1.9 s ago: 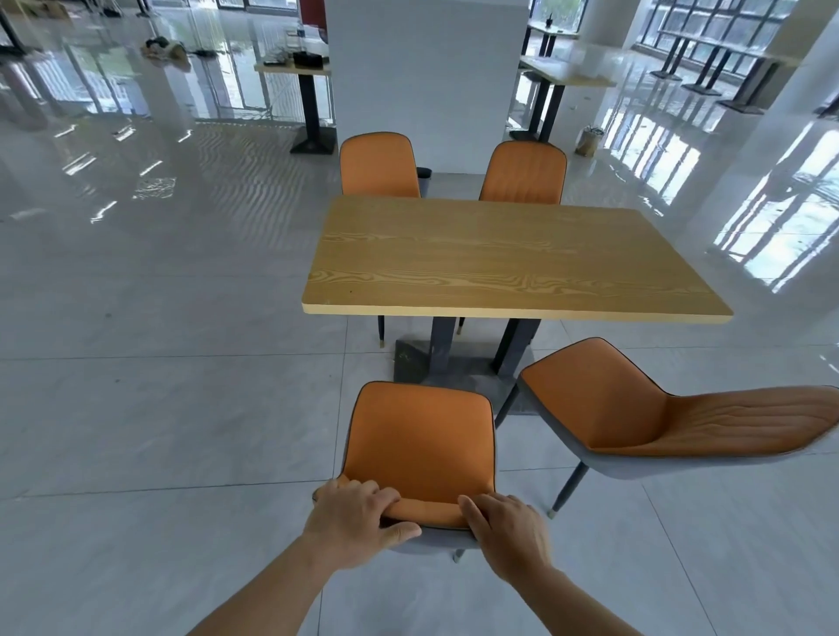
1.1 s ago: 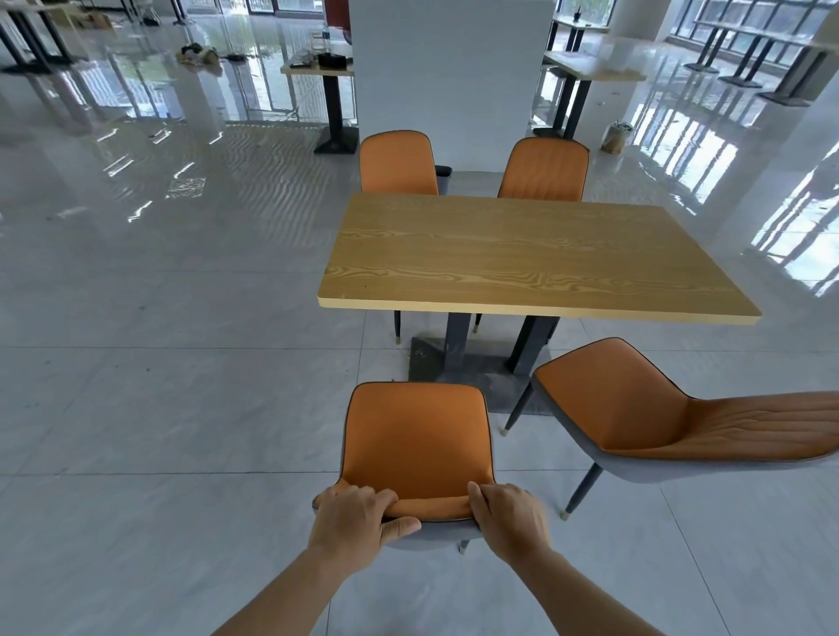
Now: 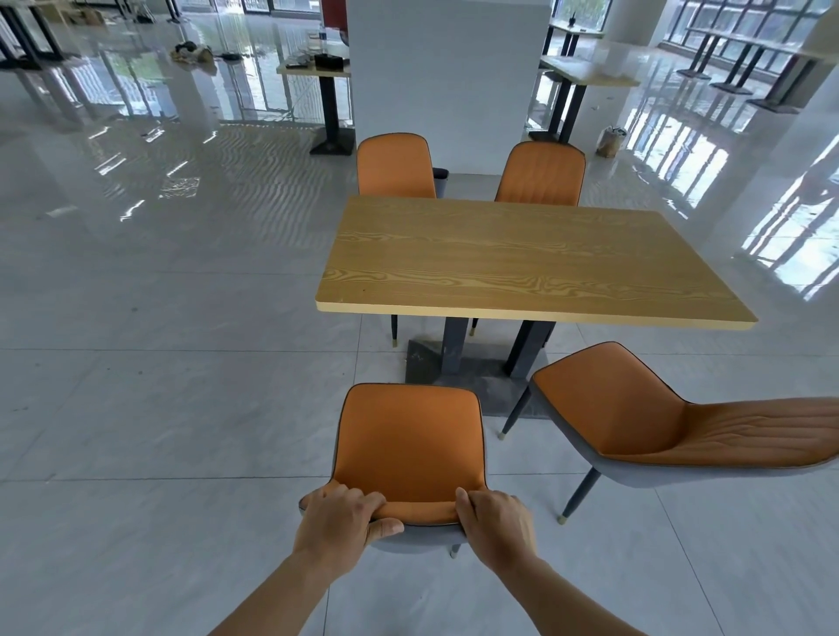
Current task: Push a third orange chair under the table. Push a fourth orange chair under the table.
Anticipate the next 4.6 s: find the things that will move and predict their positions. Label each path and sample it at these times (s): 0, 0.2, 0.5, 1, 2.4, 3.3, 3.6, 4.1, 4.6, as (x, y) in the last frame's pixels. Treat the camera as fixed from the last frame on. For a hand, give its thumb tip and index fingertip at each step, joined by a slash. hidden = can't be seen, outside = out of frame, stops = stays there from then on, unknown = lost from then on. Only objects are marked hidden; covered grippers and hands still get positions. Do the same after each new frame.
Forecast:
orange chair: (640, 424) (640, 424) (640, 424) (640, 424) (640, 424) (644, 424) (637, 424) (633, 439) (636, 464)
left hand: (404, 521)/(381, 501) (404, 521)/(380, 504) (403, 518)/(379, 508) (397, 496)/(380, 509) (706, 425)/(693, 416) outside/(813, 426) outside/(792, 432) (816, 491)/(778, 479) (819, 541)/(762, 513)
right hand: (460, 490)/(474, 532) (462, 491)/(477, 532) (461, 491)/(475, 531) (461, 492)/(475, 524) (792, 431)/(780, 422) outside/(823, 414) (832, 427)/(810, 429) (823, 462)/(833, 482) (823, 512)/(817, 527)

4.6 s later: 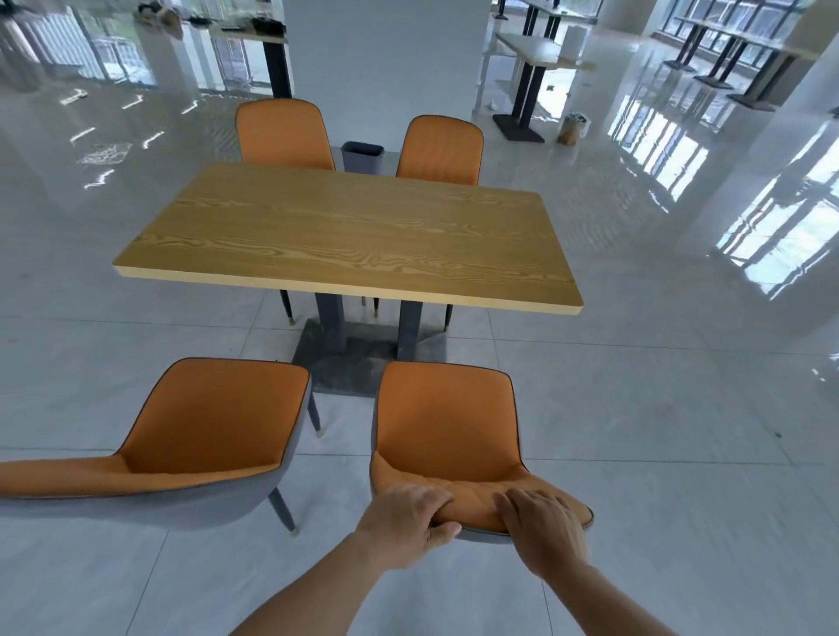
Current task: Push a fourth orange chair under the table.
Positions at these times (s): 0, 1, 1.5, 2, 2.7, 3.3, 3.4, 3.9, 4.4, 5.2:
orange chair: (452, 446) (450, 463) (448, 463) (449, 460) (446, 457) (445, 457) (445, 458) (447, 458) (443, 456) (445, 444)
left hand: (463, 522)/(451, 494) (464, 529)/(444, 544) (466, 527)/(446, 545) (476, 515)/(453, 539) (466, 503)/(448, 533) (464, 503)/(447, 530) (465, 503)/(448, 531) (463, 503)/(445, 528) (463, 505)/(445, 529) (432, 503)/(426, 522)
right hand: (503, 494)/(506, 510) (500, 538)/(523, 564) (532, 521)/(547, 558) (539, 517)/(556, 551) (537, 509)/(551, 544) (535, 512)/(548, 550) (536, 514)/(550, 551) (538, 517)/(554, 555) (539, 515)/(553, 548) (537, 507)/(551, 533)

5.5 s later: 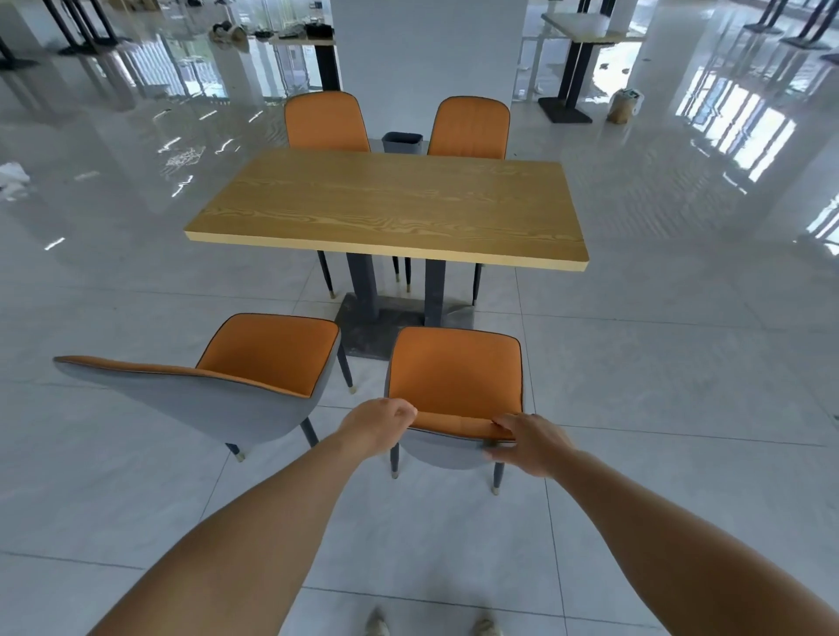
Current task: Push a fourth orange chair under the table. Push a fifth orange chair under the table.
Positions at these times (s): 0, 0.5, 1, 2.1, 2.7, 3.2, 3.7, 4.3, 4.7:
orange chair: (454, 393) (449, 392) (482, 62) stops
left hand: (409, 405)/(401, 428) (419, 410)/(417, 425) (490, 373)/(480, 353) (676, 218)/(659, 210) (663, 169)/(646, 167) (614, 141)/(600, 141) (564, 111)/(555, 115) (515, 97)/(505, 102) (476, 95)/(467, 102)
right hand: (479, 450)/(496, 440) (486, 435)/(496, 439) (547, 379)/(551, 364) (734, 225)/(731, 218) (708, 159)/(699, 156) (645, 131)/(637, 130) (582, 101)/(575, 102) (514, 83)/(504, 84) (470, 81)/(461, 84)

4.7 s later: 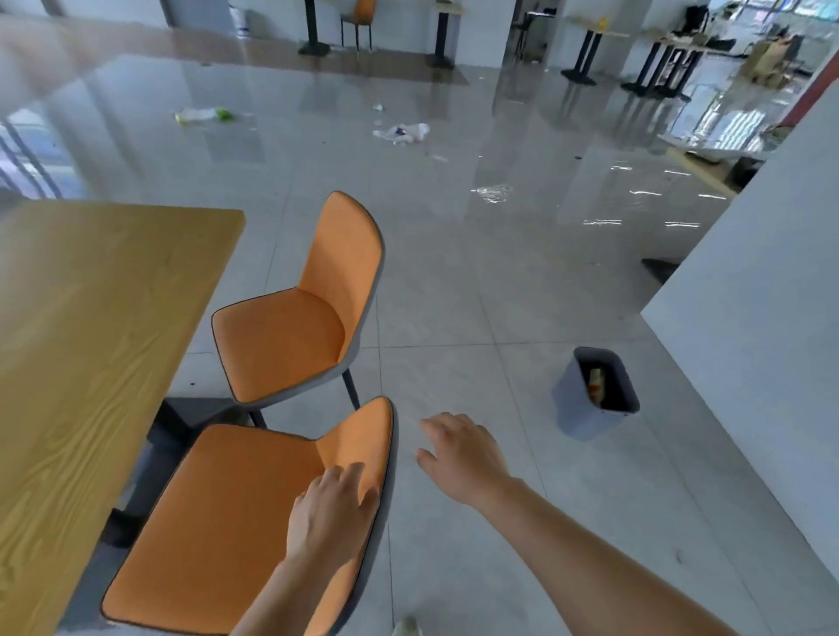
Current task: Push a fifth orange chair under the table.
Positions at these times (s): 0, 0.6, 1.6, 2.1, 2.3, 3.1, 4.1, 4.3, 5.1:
orange chair: (256, 518) (288, 504) (298, 498) (306, 500) (310, 504) (313, 511) (308, 522) (307, 523) (300, 529)
left hand: (372, 479)/(365, 461) (365, 462)/(360, 461) (364, 485)/(381, 512) (380, 480)/(393, 507) (388, 481)/(405, 510) (403, 481)/(425, 504) (408, 493)/(410, 515) (404, 497)/(419, 518) (399, 508)/(420, 525)
right hand: (417, 445)/(422, 422) (366, 424)/(374, 428) (374, 419)/(392, 423) (380, 416)/(386, 421) (382, 417)/(388, 422) (394, 414)/(403, 417) (397, 419)/(409, 424) (398, 422)/(409, 425) (396, 429)/(406, 432)

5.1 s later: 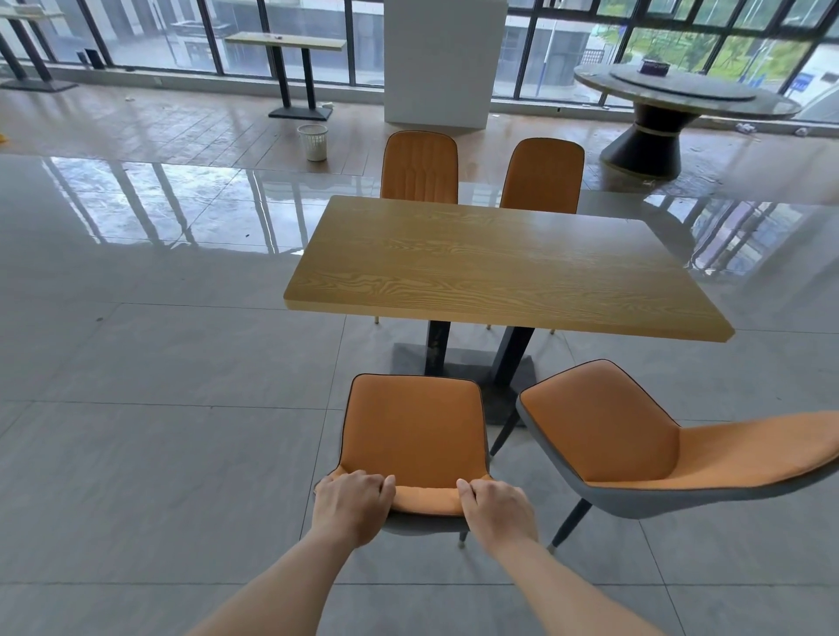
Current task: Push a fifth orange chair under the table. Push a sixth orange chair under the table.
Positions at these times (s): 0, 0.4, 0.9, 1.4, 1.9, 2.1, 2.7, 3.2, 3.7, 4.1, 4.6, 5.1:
orange chair: (640, 446) (640, 446) (640, 446) (640, 446) (640, 446) (640, 446) (640, 446) (640, 446) (642, 427) (623, 434) (622, 432) (624, 444)
left hand: (387, 472)/(375, 502) (387, 473)/(374, 500) (371, 459)/(366, 467) (412, 437)/(404, 428) (488, 430)/(477, 404) (526, 432)/(515, 407) (653, 457)/(636, 432) (823, 499)/(796, 483) (836, 444)/(815, 447) (803, 463)/(790, 456) (816, 441)/(784, 465) (803, 458)/(772, 487)
right hand: (463, 475)/(469, 501) (457, 477)/(466, 502) (463, 456)/(472, 446) (491, 434)/(497, 419) (571, 441)/(571, 420) (616, 447)/(616, 431) (751, 478)/(754, 458) outside outside (824, 409)/(818, 413) (815, 415)/(833, 439) (818, 441)/(836, 471)

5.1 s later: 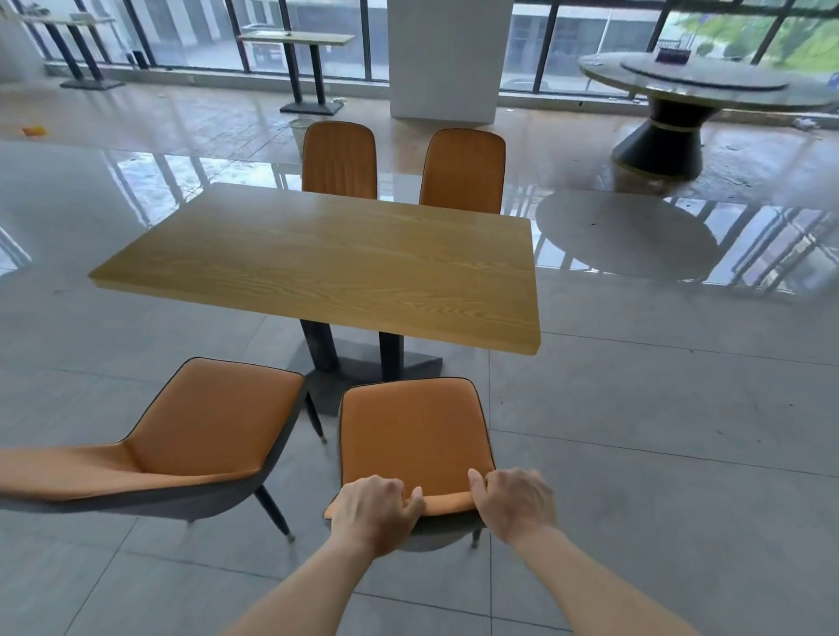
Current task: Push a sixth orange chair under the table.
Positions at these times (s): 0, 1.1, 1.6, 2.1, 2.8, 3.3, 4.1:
orange chair: (413, 455) (394, 480) (387, 480) (383, 479) (374, 480) (382, 475) (380, 469)
left hand: (420, 485)/(391, 514) (339, 509)/(312, 539) (313, 511)/(296, 538) (295, 499)/(271, 535) (289, 498)/(274, 529) (308, 496)/(291, 528) (309, 487)/(294, 518)
right hand: (472, 471)/(492, 509) (411, 520)/(424, 562) (400, 514)/(411, 553) (384, 515)/(395, 550) (376, 514)/(387, 550) (399, 507)/(409, 539) (399, 497)/(405, 533)

